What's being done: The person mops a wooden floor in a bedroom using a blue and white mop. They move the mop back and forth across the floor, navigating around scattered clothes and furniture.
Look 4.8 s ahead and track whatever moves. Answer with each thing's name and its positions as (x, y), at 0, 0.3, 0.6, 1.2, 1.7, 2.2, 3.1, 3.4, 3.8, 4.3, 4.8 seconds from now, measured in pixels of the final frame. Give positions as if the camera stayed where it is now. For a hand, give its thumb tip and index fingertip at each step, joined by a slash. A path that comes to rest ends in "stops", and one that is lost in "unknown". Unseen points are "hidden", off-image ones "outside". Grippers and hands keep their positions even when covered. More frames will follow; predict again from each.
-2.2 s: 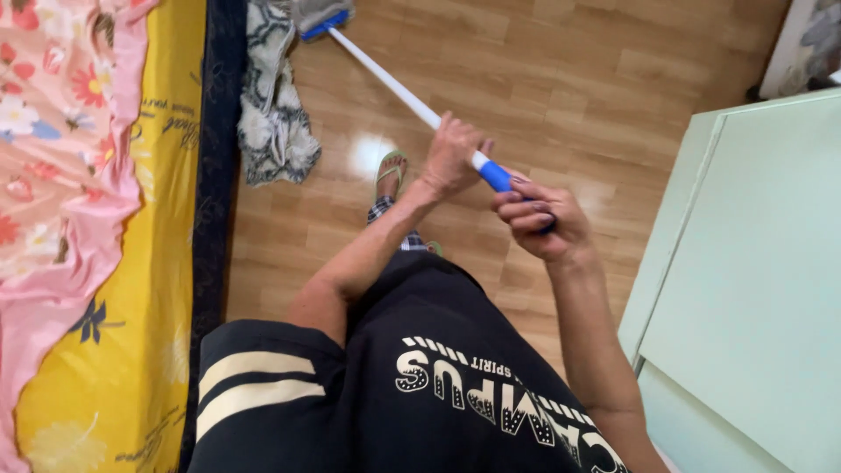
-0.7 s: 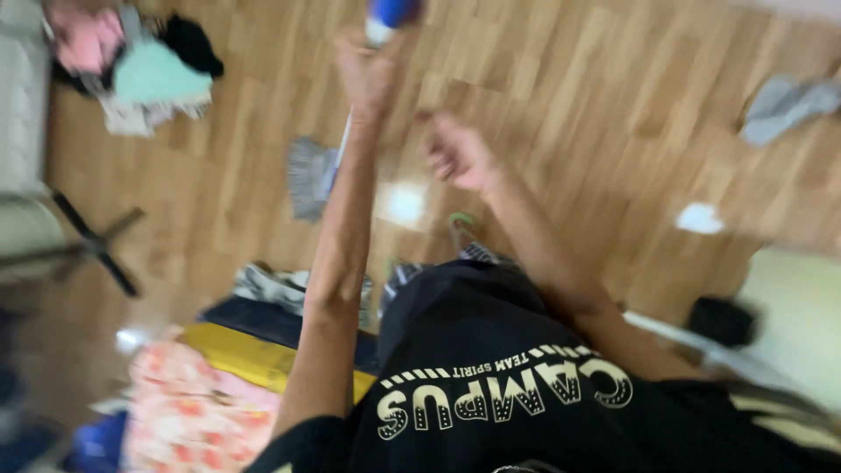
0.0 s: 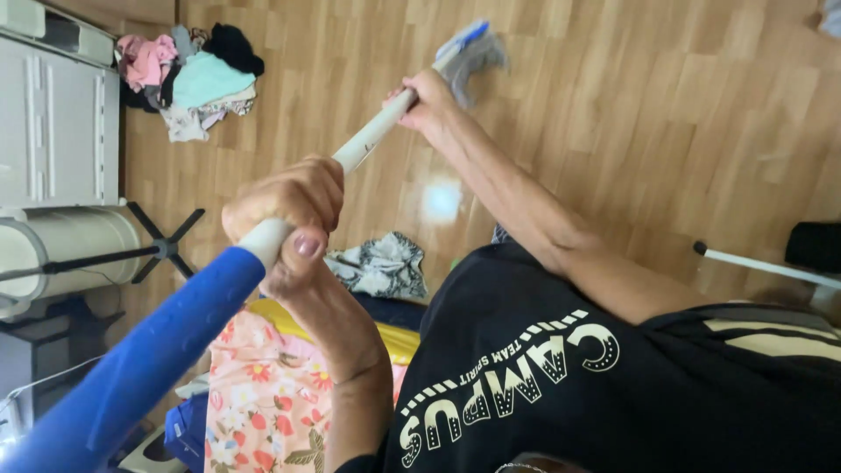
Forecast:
blue and white mop: (388, 118) (410, 178) (419, 230) (424, 221) (463, 82) outside (433, 155) (434, 119) (446, 33) outside outside
left hand: (322, 235)/(321, 243) (283, 428)/(317, 369) (324, 387)/(345, 360) (298, 403)/(324, 388) (385, 185)/(417, 182) outside (389, 212)/(418, 209) (391, 163)/(420, 163) (404, 64)/(427, 69) outside outside
right hand: (402, 88)/(406, 84) (424, 132)/(427, 132) (408, 206)/(401, 209) (422, 213)/(414, 223) (464, 89)/(461, 102) outside/(489, 12) (439, 168)/(431, 186) (434, 132)/(431, 161) (444, 63)/(438, 91) outside outside

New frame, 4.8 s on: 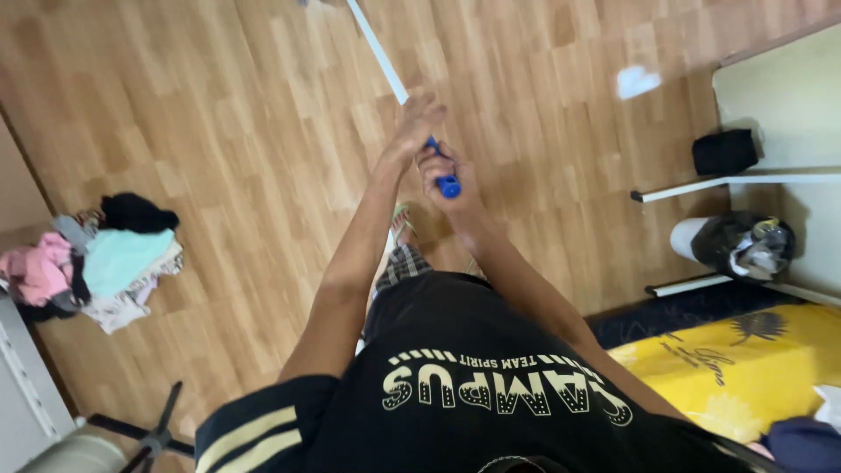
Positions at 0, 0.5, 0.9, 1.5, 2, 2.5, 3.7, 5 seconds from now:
blue and white mop: (392, 76) (457, 180) (548, 277) (532, 152) (506, 42) (550, 166) (570, 39) (698, 247)
left hand: (447, 107)/(434, 94) (490, 190)/(462, 166) (567, 276)/(530, 244) (554, 173)/(515, 148) (502, 61)/(491, 49) (555, 181)/(527, 159) (573, 79)/(533, 62) (686, 244)/(647, 219)
right hand: (443, 143)/(435, 147) (534, 275)/(530, 283) (630, 386)/(630, 386) (606, 231)/(600, 236) (560, 103)/(560, 112) (629, 259)/(623, 265) (640, 114)/(621, 114) (820, 336)/(805, 339)

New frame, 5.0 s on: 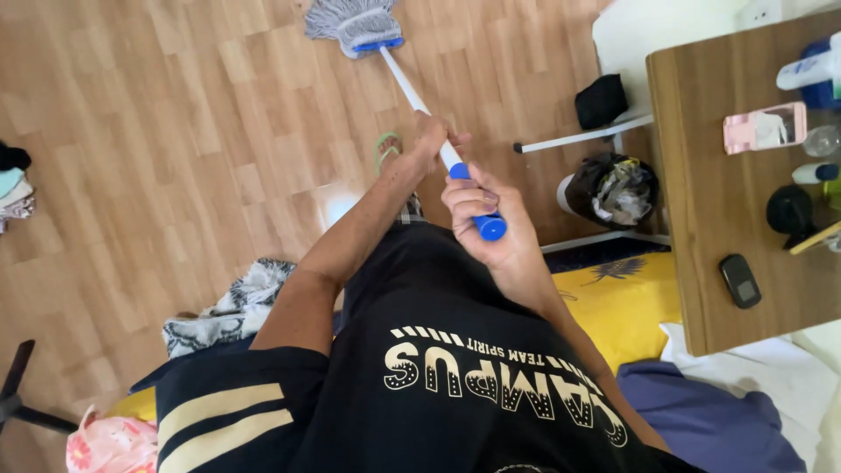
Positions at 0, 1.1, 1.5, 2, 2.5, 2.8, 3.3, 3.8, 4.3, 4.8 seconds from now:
blue and white mop: (419, 108) outside outside (482, 92) (492, 50) outside outside (464, 0) (441, 89) (351, 151)
left hand: (453, 130)/(430, 114) outside outside (509, 123)/(486, 105) (514, 91)/(494, 72) (506, 24)/(485, 10) outside (479, 36)/(481, 49) (468, 110)/(464, 118) (372, 172)/(380, 160)
right hand: (474, 164)/(471, 174) outside outside/(437, 12) (554, 160)/(550, 170) (570, 107)/(564, 117) (555, 4)/(544, 16) outside (522, 58)/(521, 69) (465, 176)/(478, 179) (347, 282)/(356, 276)

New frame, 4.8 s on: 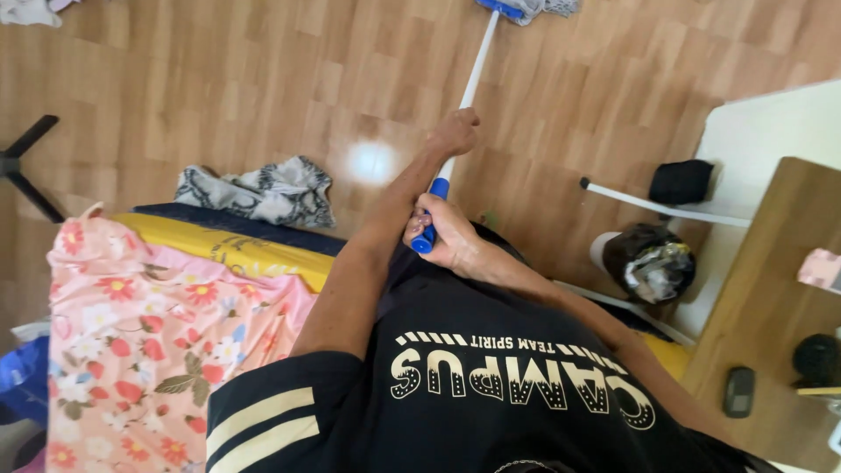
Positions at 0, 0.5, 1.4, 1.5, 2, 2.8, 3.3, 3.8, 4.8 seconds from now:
blue and white mop: (468, 97) (387, 107) (373, 62) (380, 44) outside outside outside outside outside
left hand: (465, 128)/(476, 122) (395, 140)/(398, 116) (393, 96)/(391, 90) (400, 83)/(401, 78) outside outside outside (444, 9)/(443, 6) outside
right hand: (411, 208)/(421, 208) (328, 233)/(338, 230) (337, 165)/(350, 173) (342, 147)/(354, 155) (364, 22)/(376, 30) outside outside outside outside

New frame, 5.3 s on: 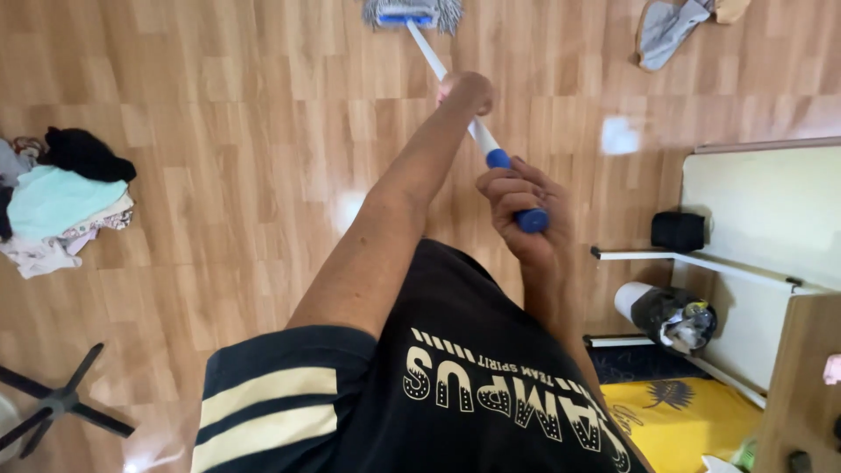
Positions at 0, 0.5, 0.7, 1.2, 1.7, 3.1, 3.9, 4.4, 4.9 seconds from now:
blue and white mop: (447, 79) (434, 63) (440, 100) (449, 259) (434, 246) (255, 70) (257, 197) (236, 230) (102, 157)
left hand: (476, 108)/(472, 110) (438, 86)/(424, 53) (450, 120)/(427, 85) (462, 248)/(460, 247) (448, 215)/(449, 225) (285, 70)/(276, 75) (288, 182)/(276, 175) (299, 220)/(283, 210) (170, 155)/(163, 145)
right hand: (514, 161)/(518, 174) (467, 153)/(463, 166) (477, 200)/(475, 213) (458, 387)/(459, 385) (448, 383)/(451, 380) (242, 195)/(258, 189) (315, 303)/(305, 306) (270, 356)/(259, 361) (125, 276)/(128, 272)

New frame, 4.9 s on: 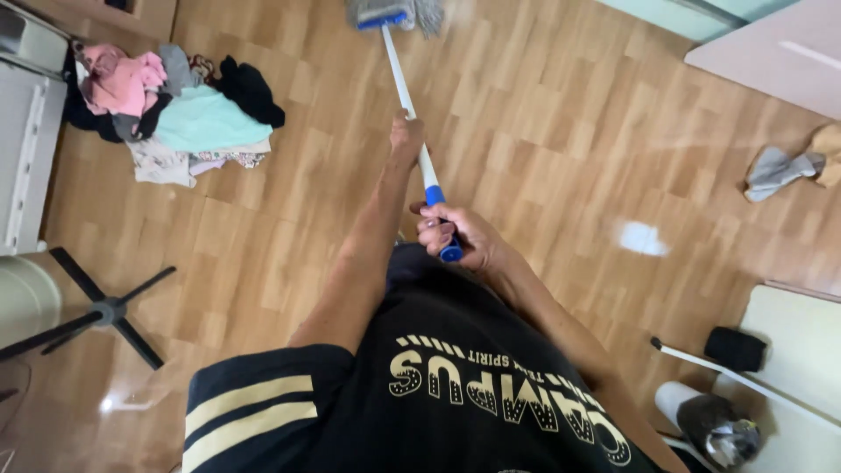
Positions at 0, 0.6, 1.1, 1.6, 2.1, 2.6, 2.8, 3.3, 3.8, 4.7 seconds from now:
blue and white mop: (407, 105) outside outside outside outside (281, 52) (311, 47) (392, 82) (476, 188) (414, 189)
left hand: (423, 121)/(412, 110) (403, 14)/(383, 5) outside outside (345, 24)/(333, 4) (337, 122)/(333, 124) (351, 96)/(348, 99) (419, 131)/(417, 98) (470, 217)/(490, 192) (319, 181)/(325, 185)
right hand: (423, 213)/(422, 209) (390, 68)/(394, 68) outside outside (274, 24)/(265, 17) (224, 127)/(227, 141) (270, 107)/(270, 121) (350, 171)/(348, 184) (384, 205)/(377, 199) (391, 179)/(399, 192)

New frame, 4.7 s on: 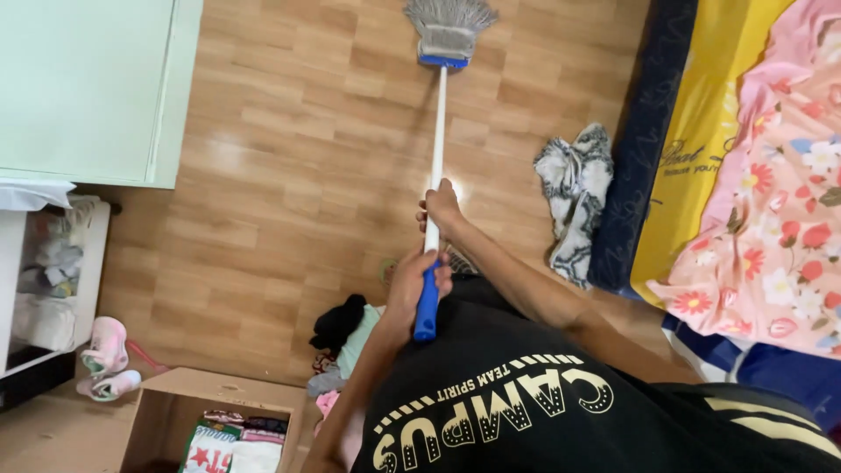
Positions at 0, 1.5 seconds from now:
blue and white mop: (438, 164) outside
left hand: (444, 250)/(445, 246) outside
right hand: (427, 190)/(437, 183) outside

